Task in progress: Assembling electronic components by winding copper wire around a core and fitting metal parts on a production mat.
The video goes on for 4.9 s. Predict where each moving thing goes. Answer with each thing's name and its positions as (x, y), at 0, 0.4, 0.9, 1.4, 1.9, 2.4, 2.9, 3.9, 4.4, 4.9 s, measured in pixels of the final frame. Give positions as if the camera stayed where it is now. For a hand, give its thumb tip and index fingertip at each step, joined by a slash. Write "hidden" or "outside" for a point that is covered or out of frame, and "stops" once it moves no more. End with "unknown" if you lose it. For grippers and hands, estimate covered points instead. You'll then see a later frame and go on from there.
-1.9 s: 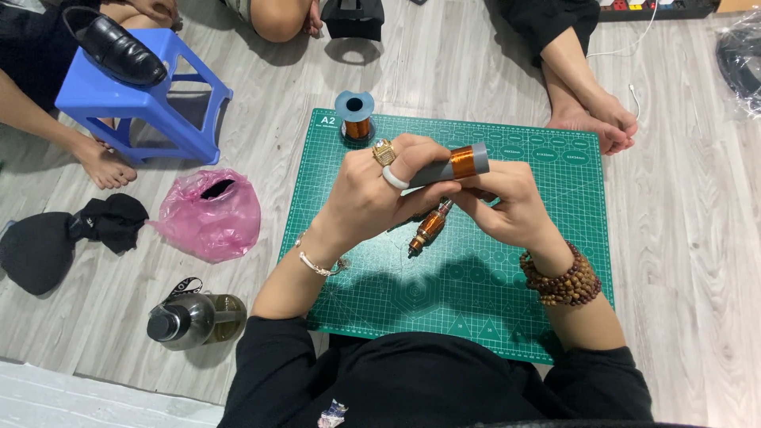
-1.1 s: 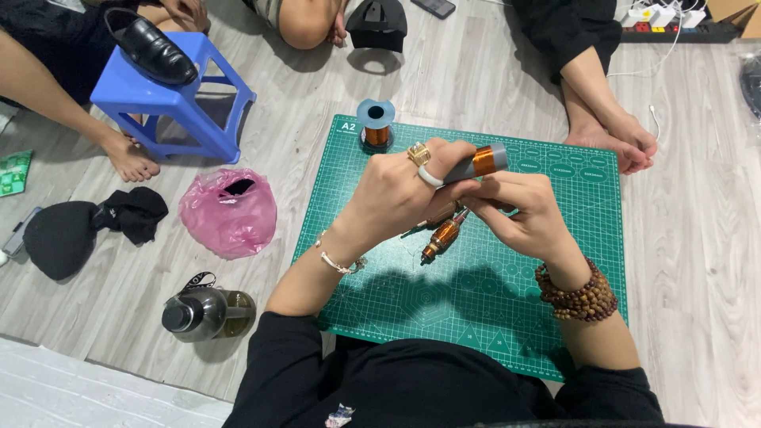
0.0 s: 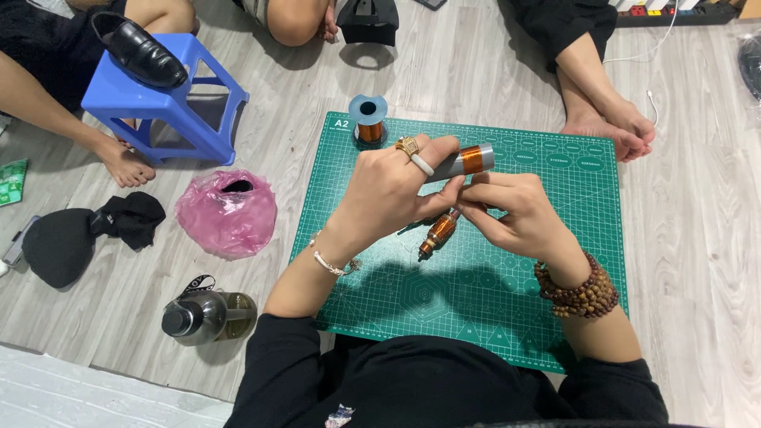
grey tube wound with copper wire: (458, 163) (457, 169) (458, 172) (457, 167) (473, 200) (485, 212) (460, 151) (477, 201) (479, 211) (479, 192)
left hand: (459, 176)/(459, 145) (462, 179)/(457, 155) (461, 183)/(461, 157) (455, 178)/(460, 149) (469, 201)/(472, 180) (479, 214)/(486, 190) (459, 168)/(471, 132) (471, 205)/(478, 176) (477, 216)/(473, 182) (471, 197)/(481, 170)
right hand: (461, 198)/(454, 207) (456, 203)/(459, 216) (457, 204)/(456, 217) (470, 198)/(457, 201) (497, 190)/(496, 185) (497, 182)/(498, 181) (468, 180)/(464, 191) (493, 182)/(496, 179) (478, 181)/(482, 181) (514, 159)/(498, 144)

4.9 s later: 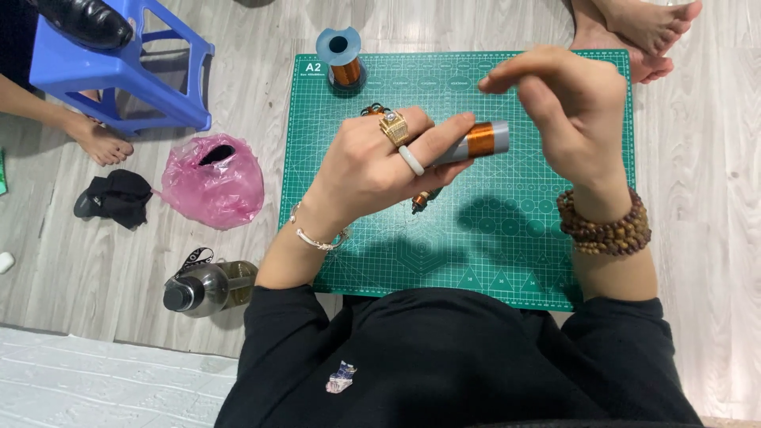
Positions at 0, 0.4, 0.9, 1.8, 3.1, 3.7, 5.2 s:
grey tube wound with copper wire: (468, 144) (472, 128) (474, 124) (474, 130) (445, 148) (442, 148) (438, 179)
left hand: (461, 149)/(468, 117) (461, 137)/(473, 104) (462, 134)/(475, 103) (444, 131)/(477, 111) (450, 161)/(452, 123) (443, 161)/(446, 133) (441, 185)/(441, 164)
right hand: (509, 97)/(488, 81) (474, 146)/(467, 95) (478, 138)/(469, 94) (477, 139)/(467, 103) (449, 134)/(450, 141) (437, 135)/(441, 143) (435, 106)/(434, 110)

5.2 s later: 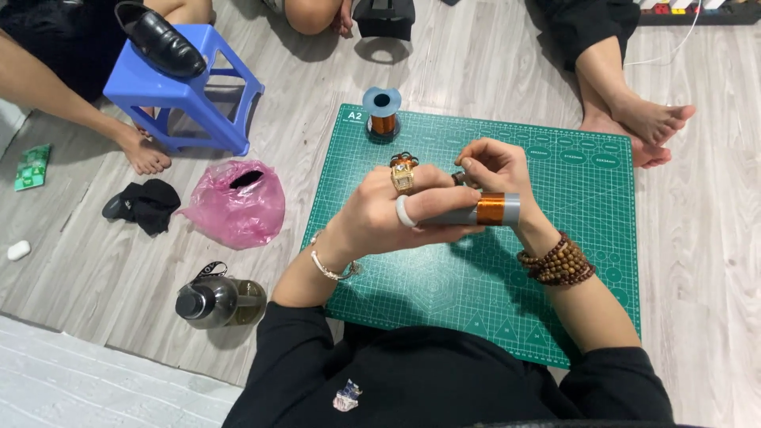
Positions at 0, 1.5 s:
grey tube wound with copper wire: (472, 210) (488, 213)
right hand: (463, 157)/(461, 160) (491, 169)/(494, 166)

